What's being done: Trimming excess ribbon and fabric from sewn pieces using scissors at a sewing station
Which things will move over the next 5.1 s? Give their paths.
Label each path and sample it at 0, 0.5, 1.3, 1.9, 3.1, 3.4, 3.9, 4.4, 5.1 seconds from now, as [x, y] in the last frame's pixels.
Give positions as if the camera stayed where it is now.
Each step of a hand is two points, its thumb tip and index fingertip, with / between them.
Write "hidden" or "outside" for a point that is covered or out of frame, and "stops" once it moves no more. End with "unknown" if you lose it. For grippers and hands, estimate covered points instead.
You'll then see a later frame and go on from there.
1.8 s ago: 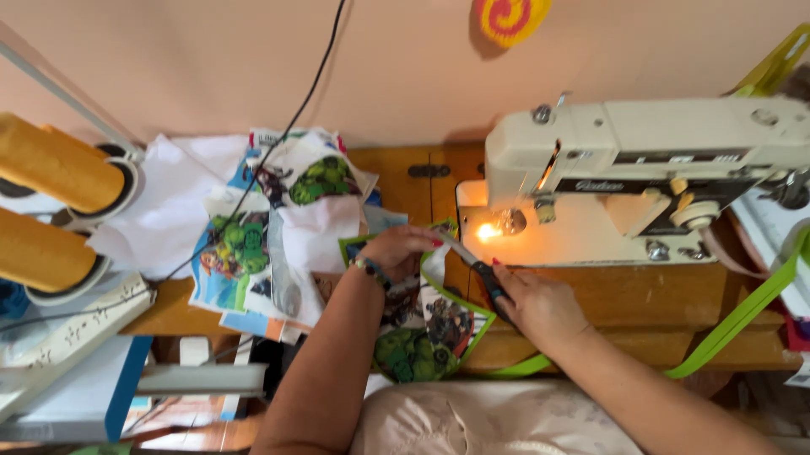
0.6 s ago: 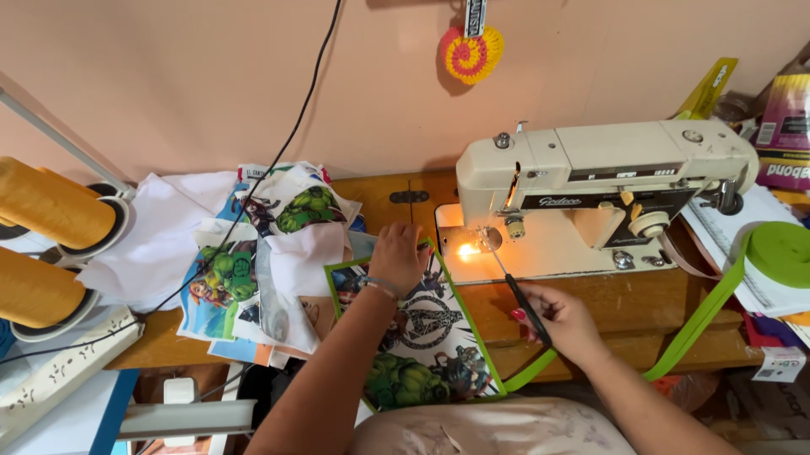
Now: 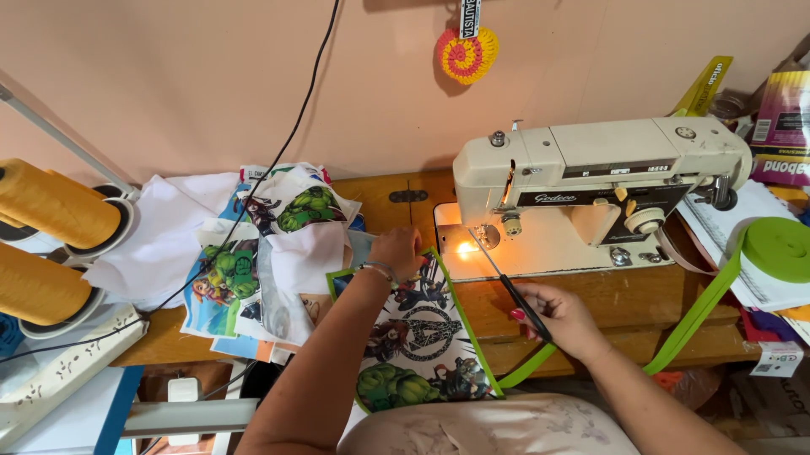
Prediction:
black-handled scissors: [508, 283] [506, 284] [531, 281] [557, 281] [535, 284] [539, 299] [544, 303] [590, 327] [547, 327]
green-edged Avengers fabric panel: [418, 337] [416, 340] [437, 354] [438, 359] [428, 356] [436, 347] [441, 343] stops
left hand: [423, 260]/[418, 251] [423, 260]/[424, 251] [446, 283]/[450, 268] [454, 293]/[461, 276] [463, 274]/[460, 278] [490, 281]/[485, 283] [490, 275]/[492, 274] [490, 275]/[489, 283] [491, 275]/[490, 282]
right hand: [515, 316]/[514, 291] [515, 316]/[514, 291] [537, 295]/[534, 276] [476, 296]/[473, 298] [556, 294]/[549, 282] [564, 312]/[558, 297] [572, 328]/[565, 299] [622, 363]/[609, 323] [573, 352]/[560, 320]

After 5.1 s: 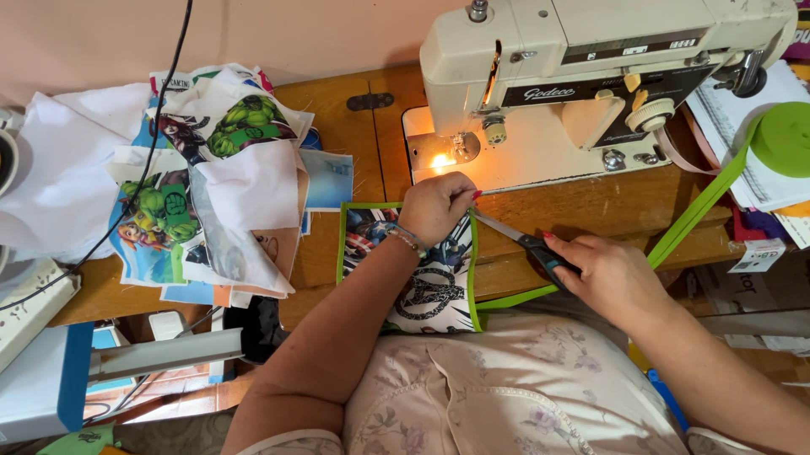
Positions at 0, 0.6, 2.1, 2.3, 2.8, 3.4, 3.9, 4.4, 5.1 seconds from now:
black-handled scissors: [532, 245] [528, 247] [518, 262] [528, 243] [469, 172] [490, 163] [493, 244] [529, 268] [521, 266]
green-edged Avengers fabric panel: [420, 273] [419, 274] [415, 278] [416, 275] [426, 265] [444, 251] [455, 256] stops
left hand: [471, 192]/[470, 200] [468, 188]/[472, 190] [462, 186]/[464, 190] [459, 181]/[459, 190] [460, 144]/[465, 139] [466, 146]/[472, 146] [447, 219]/[446, 218] [445, 229]/[443, 231] [445, 228]/[442, 231]
right hand: [558, 270]/[546, 237] [556, 270]/[540, 240] [537, 294]/[535, 262] [538, 280]/[531, 249] [463, 214]/[485, 165] [494, 185]/[510, 136] [517, 259]/[503, 228] [569, 287]/[535, 253] [561, 284]/[533, 255]

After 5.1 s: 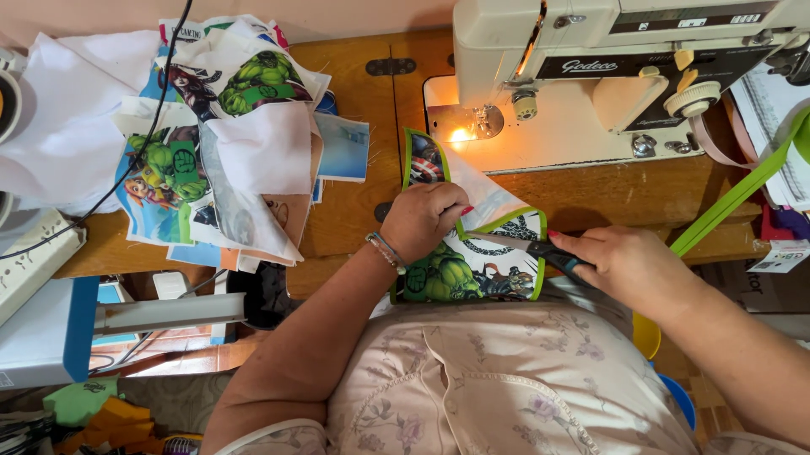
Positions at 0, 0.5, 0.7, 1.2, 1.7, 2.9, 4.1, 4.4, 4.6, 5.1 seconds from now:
black-handled scissors: [539, 249] [541, 250] [563, 226] [618, 152] stops
green-edged Avengers fabric panel: [473, 234] [476, 236] [479, 238] [476, 238] [470, 233] [466, 221] [472, 222] [474, 219] stops
left hand: [466, 204]/[462, 207] [463, 202]/[459, 207] [461, 195]/[460, 204] [445, 188]/[448, 184] [283, 343]/[275, 345] [362, 322]/[366, 312] [404, 259]/[390, 226] [392, 239]/[400, 240] [379, 240]/[385, 250] [298, 291]/[301, 294]
right hand: [579, 271]/[554, 239] [575, 268]/[553, 235] [593, 247]/[567, 211] [512, 242]/[492, 202] [513, 210]/[504, 194] [534, 167]/[544, 134] [539, 183]/[543, 167] stops

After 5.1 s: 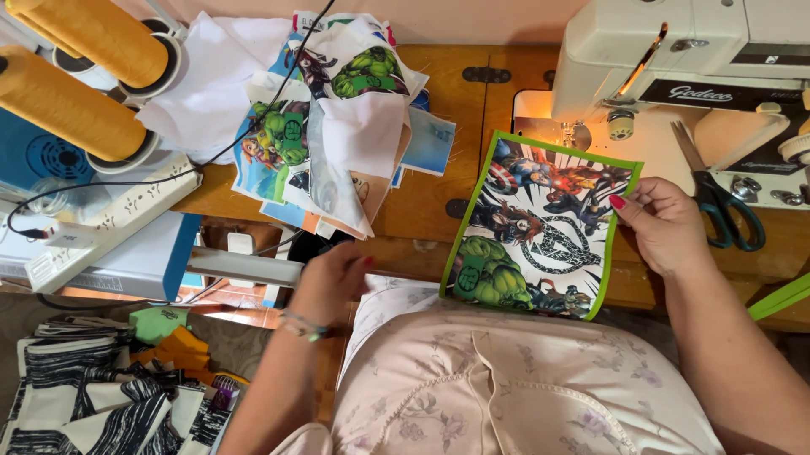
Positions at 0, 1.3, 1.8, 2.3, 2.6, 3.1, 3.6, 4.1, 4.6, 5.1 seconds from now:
green-edged Avengers fabric panel: [539, 226] [473, 315] [402, 349] [500, 185] [489, 193] [492, 217] [490, 218] [490, 218] [491, 220] [511, 222]
left hand: [365, 261]/[366, 265] [470, 265]/[462, 276] [344, 307]/[373, 295] [385, 201]/[402, 186] [430, 235]/[445, 218] [420, 253]/[420, 213] [418, 248]/[423, 226] [421, 247]/[422, 224] [415, 216]/[409, 183] [466, 209]/[462, 208]

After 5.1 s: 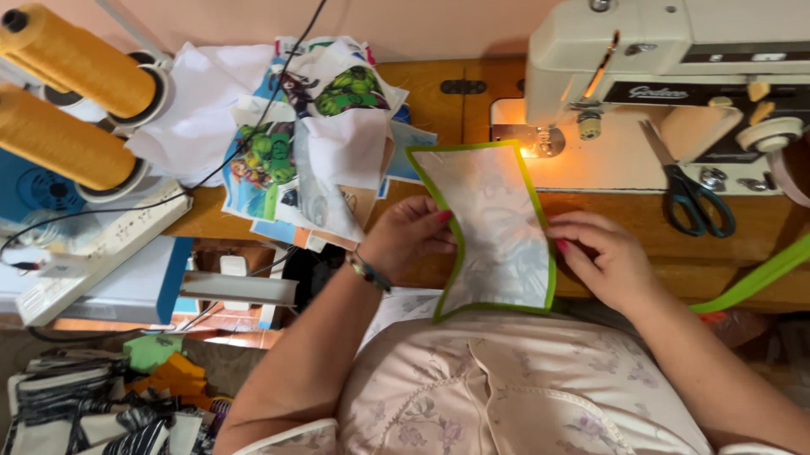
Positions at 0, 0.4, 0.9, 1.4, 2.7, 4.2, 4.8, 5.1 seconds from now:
black-handled scissors: [680, 183] [680, 183] [680, 183] [680, 183] [567, 282] [683, 228] [660, 180] [660, 180]
green-edged Avengers fabric panel: [491, 230] [517, 224] [518, 223] [525, 233] [523, 233] [470, 244] [166, 244] outside
left hand: [447, 220]/[444, 219] [500, 246]/[495, 246] [509, 258]/[508, 259] [497, 248]/[497, 250] [509, 263]/[515, 272] [406, 238]/[414, 233] [13, 220]/[22, 197] [70, 10]/outside
right hand: [560, 247]/[544, 232] [524, 263]/[526, 238] [526, 249]/[526, 242] [575, 227]/[571, 224] [595, 316]/[577, 267] [691, 251]/[712, 213] [610, 215]/[607, 189] [576, 226]/[569, 215]

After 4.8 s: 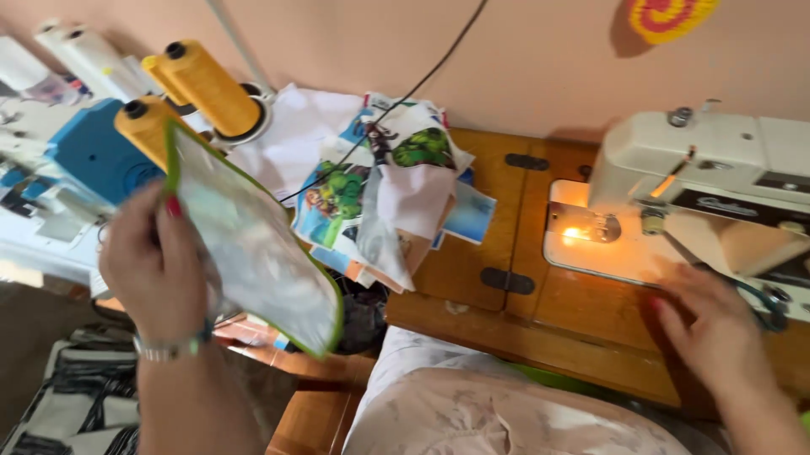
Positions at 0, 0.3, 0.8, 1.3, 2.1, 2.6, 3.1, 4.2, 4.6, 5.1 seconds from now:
black-handled scissors: [721, 281] [721, 281] [721, 281] [721, 281] [721, 281] [721, 281] [715, 282] [701, 419] [691, 397] [687, 393]
green-edged Avengers fabric panel: [253, 246] [175, 23] [304, 134] [306, 144] [306, 144] [306, 144] [306, 144] [306, 144] [306, 144] hidden
unbordered Avengers fabric piece: [376, 234] [376, 234] [376, 234] [361, 220] [539, 347] [544, 312] [549, 317] [543, 303] stops
left hand: [161, 203]/[170, 186] [239, 49]/[242, 27] [350, 153]/[338, 164] [324, 172]/[326, 185] [529, 321]/[536, 288] [521, 395]/[524, 341] [542, 279]/[521, 258] [596, 347]/[583, 271] [595, 350]/[583, 270] [592, 352]/[581, 272]
right hand: [662, 305]/[662, 280] [626, 310]/[621, 298] [620, 307]/[618, 293] [620, 308]/[619, 297] [602, 310]/[598, 297] [638, 330]/[625, 321] [740, 318]/[742, 296] outside/[699, 422] [692, 425]/[692, 396] [685, 417]/[688, 389]

